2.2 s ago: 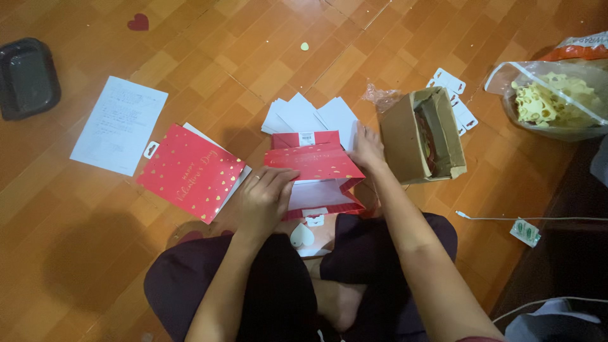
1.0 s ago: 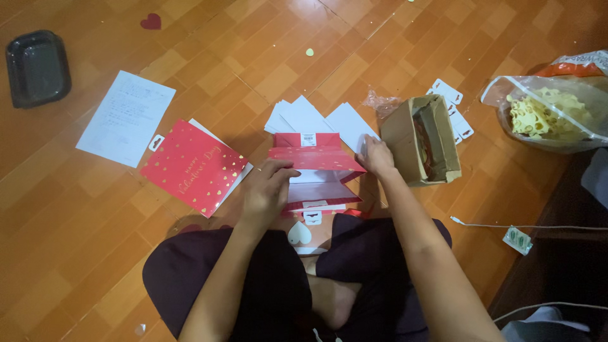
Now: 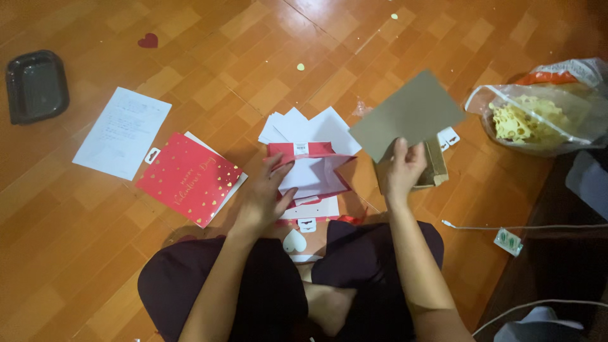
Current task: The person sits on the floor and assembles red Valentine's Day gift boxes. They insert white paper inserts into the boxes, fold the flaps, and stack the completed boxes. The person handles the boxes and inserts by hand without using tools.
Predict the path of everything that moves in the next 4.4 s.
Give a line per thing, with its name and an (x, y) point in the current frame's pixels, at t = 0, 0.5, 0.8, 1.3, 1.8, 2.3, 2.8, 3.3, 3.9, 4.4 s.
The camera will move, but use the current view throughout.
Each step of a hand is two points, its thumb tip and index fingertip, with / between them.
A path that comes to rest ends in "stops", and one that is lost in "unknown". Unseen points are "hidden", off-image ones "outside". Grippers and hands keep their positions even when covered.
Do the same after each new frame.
red Valentine's gift bag with gold hearts: (309, 175) (308, 173) (313, 171) (310, 173) (309, 175) (307, 163) (299, 171) (300, 171) (302, 163) (203, 136)
white cardboard insert: (407, 116) (310, 171) (311, 169) (297, 177) (297, 175) (299, 167) hidden hidden hidden hidden
left hand: (294, 191)/(290, 163) (273, 189)/(272, 153) (271, 196)/(284, 159) (272, 197)/(277, 157) (272, 194)/(275, 153) (272, 184)/(263, 142) (279, 176)/(259, 137) (280, 181)/(278, 159) (282, 175)/(270, 165) (193, 163)/(172, 155)
right hand: (402, 138)/(401, 132) (339, 175)/(328, 161) (322, 168)/(324, 171) (306, 184)/(312, 181) (293, 189)/(287, 187) (355, 159)/(366, 113) (324, 177)/(342, 124) (317, 185)/(326, 159) (325, 180)/(326, 171) (336, 178)/(336, 170)

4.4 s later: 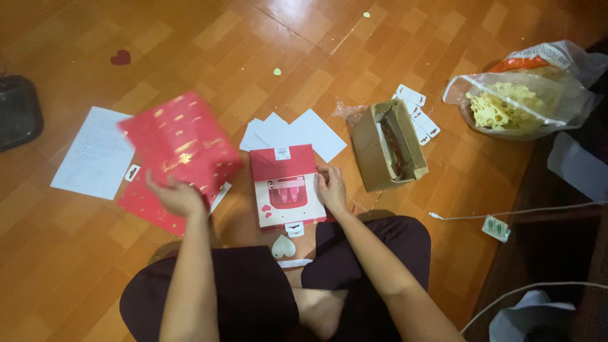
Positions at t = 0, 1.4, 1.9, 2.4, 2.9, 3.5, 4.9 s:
red Valentine's gift bag with gold hearts: (181, 147) (182, 180) stops
white 'Packed with Love' gift bag: (287, 186) (288, 184) (288, 177) (296, 185) (298, 189) (295, 169) (289, 195)
white cardboard insert: (317, 135) (317, 135) (317, 135) (317, 135) (317, 135) (317, 135) (278, 199)
left hand: (170, 177)/(148, 171) (287, 216)/(290, 201) (289, 203)/(292, 192) (292, 211)/(301, 193) (278, 185)/(291, 172) (273, 186)/(285, 178) (255, 208)/(258, 198)
right hand: (319, 177)/(319, 169) (324, 175)/(325, 171) (293, 208)/(296, 204) (284, 201)/(284, 191) (287, 195)/(290, 183) (326, 116)/(327, 120) (308, 195)/(302, 190)

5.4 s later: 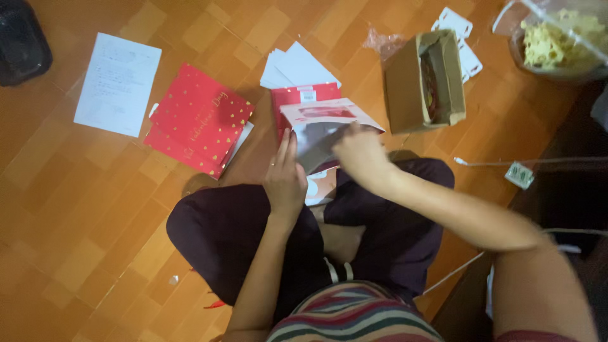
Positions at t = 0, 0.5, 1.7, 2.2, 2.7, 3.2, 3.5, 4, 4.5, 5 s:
white 'Packed with Love' gift bag: (328, 133) (331, 137) (332, 140) (339, 129) (329, 114) (330, 99) (299, 102) (216, 122) stops
red Valentine's gift bag with gold hearts: (309, 119) (309, 119) (309, 119) (309, 119) (309, 119) (309, 119) (309, 119) (309, 119) (342, 127) (344, 120)
left hand: (293, 164)/(292, 135) (294, 167)/(294, 136) (293, 165)/(290, 132) (318, 146)/(290, 93) (313, 137)/(309, 129) (309, 114)/(300, 103) (270, 113)/(259, 104) (200, 145)/(192, 140) (318, 172)/(322, 151) (316, 153)/(317, 148)
right hand: (350, 155)/(352, 151) (318, 118)/(316, 111) (333, 143)/(318, 131) (367, 145)/(379, 97) (353, 132)/(354, 113) (366, 109)/(370, 100) (335, 118)/(353, 93) (338, 134)/(347, 114) (341, 139)/(340, 128) (336, 142)/(334, 135)

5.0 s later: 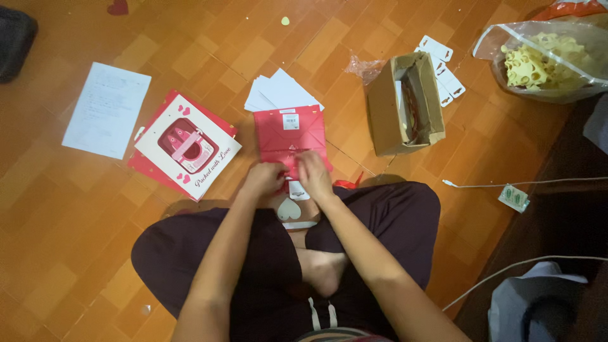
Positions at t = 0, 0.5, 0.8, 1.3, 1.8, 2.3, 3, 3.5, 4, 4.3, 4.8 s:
red Valentine's gift bag with gold hearts: (292, 144) (285, 140) (304, 157) (304, 156) (276, 150) (256, 137) (264, 145) (260, 151) (277, 156) (282, 157) (279, 161)
white cardboard insert: (291, 91) (291, 91) (291, 91) (291, 91) (291, 91) (288, 88) (282, 81) (263, 183) (281, 171) (276, 158) (268, 158)
left hand: (284, 178)/(285, 172) (294, 170)/(295, 160) (321, 201)/(323, 192) (325, 202)/(329, 197) (262, 173)/(271, 161) (244, 161)/(251, 149) (250, 171)/(255, 156) (247, 169)/(236, 145) (255, 186)/(258, 155) (238, 181)/(242, 144) (223, 167)/(218, 134)
right hand: (300, 166)/(298, 159) (293, 189)/(292, 183) (291, 172)/(290, 165) (290, 169)/(289, 161) (293, 206)/(284, 197) (292, 98)/(313, 81) (295, 82)/(305, 82) (285, 174)/(274, 167) (275, 153)/(275, 151) (275, 146)/(278, 143) (274, 141)/(277, 133)

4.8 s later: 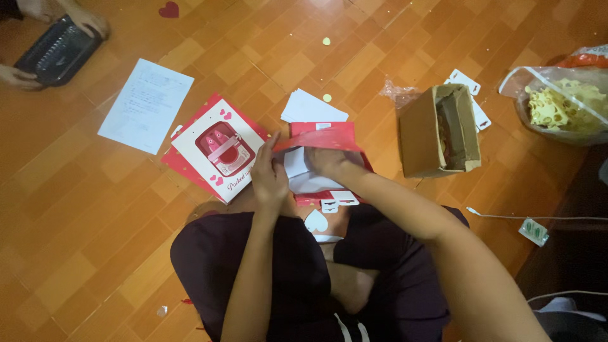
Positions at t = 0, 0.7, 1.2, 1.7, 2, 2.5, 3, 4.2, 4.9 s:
red Valentine's gift bag with gold hearts: (321, 166) (329, 167) (327, 162) (329, 163) (329, 164) (332, 134) (327, 149) (326, 138) (314, 144)
white cardboard insert: (302, 163) (310, 177) (311, 164) (310, 157) (312, 156) (322, 144) hidden hidden hidden
left hand: (274, 165)/(276, 131) (284, 170)/(294, 133) (287, 169)/(299, 133) (287, 151)/(293, 132) (288, 148)/(292, 134) (314, 169)/(281, 121) (306, 165)/(298, 128) (308, 150)/(303, 137) (291, 136)/(296, 134)
right hand: (310, 147)/(313, 140) (308, 166)/(305, 151) (303, 167)/(300, 160) (308, 163)/(300, 140) (307, 166)/(297, 141) (380, 170)/(392, 108) (348, 154)/(346, 127) (350, 153)/(357, 129) (380, 138)/(376, 134)

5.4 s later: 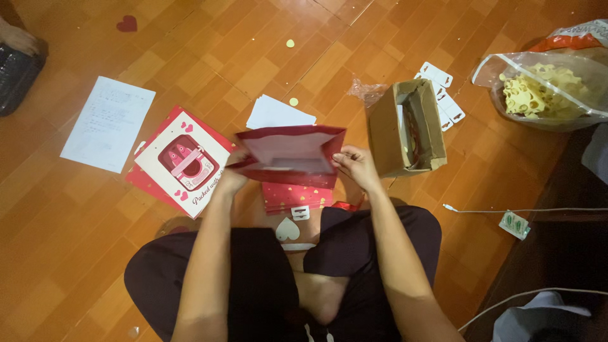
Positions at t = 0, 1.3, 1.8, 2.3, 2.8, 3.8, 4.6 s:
red Valentine's gift bag with gold hearts: (288, 157) (297, 153) (339, 143) (348, 155) (345, 166) (332, 205) (323, 198)
left hand: (262, 165)/(262, 155) (263, 167)/(266, 161) (284, 171)/(281, 145) (303, 182)/(306, 167) (286, 191)/(298, 179) (309, 175)/(300, 162) (275, 147)/(284, 151)
right hand: (335, 155)/(333, 156) (323, 162)/(319, 159) (348, 155)/(345, 144) (351, 152)/(344, 140) (390, 150)/(403, 114) (308, 200)/(300, 206) (316, 183)/(304, 185)

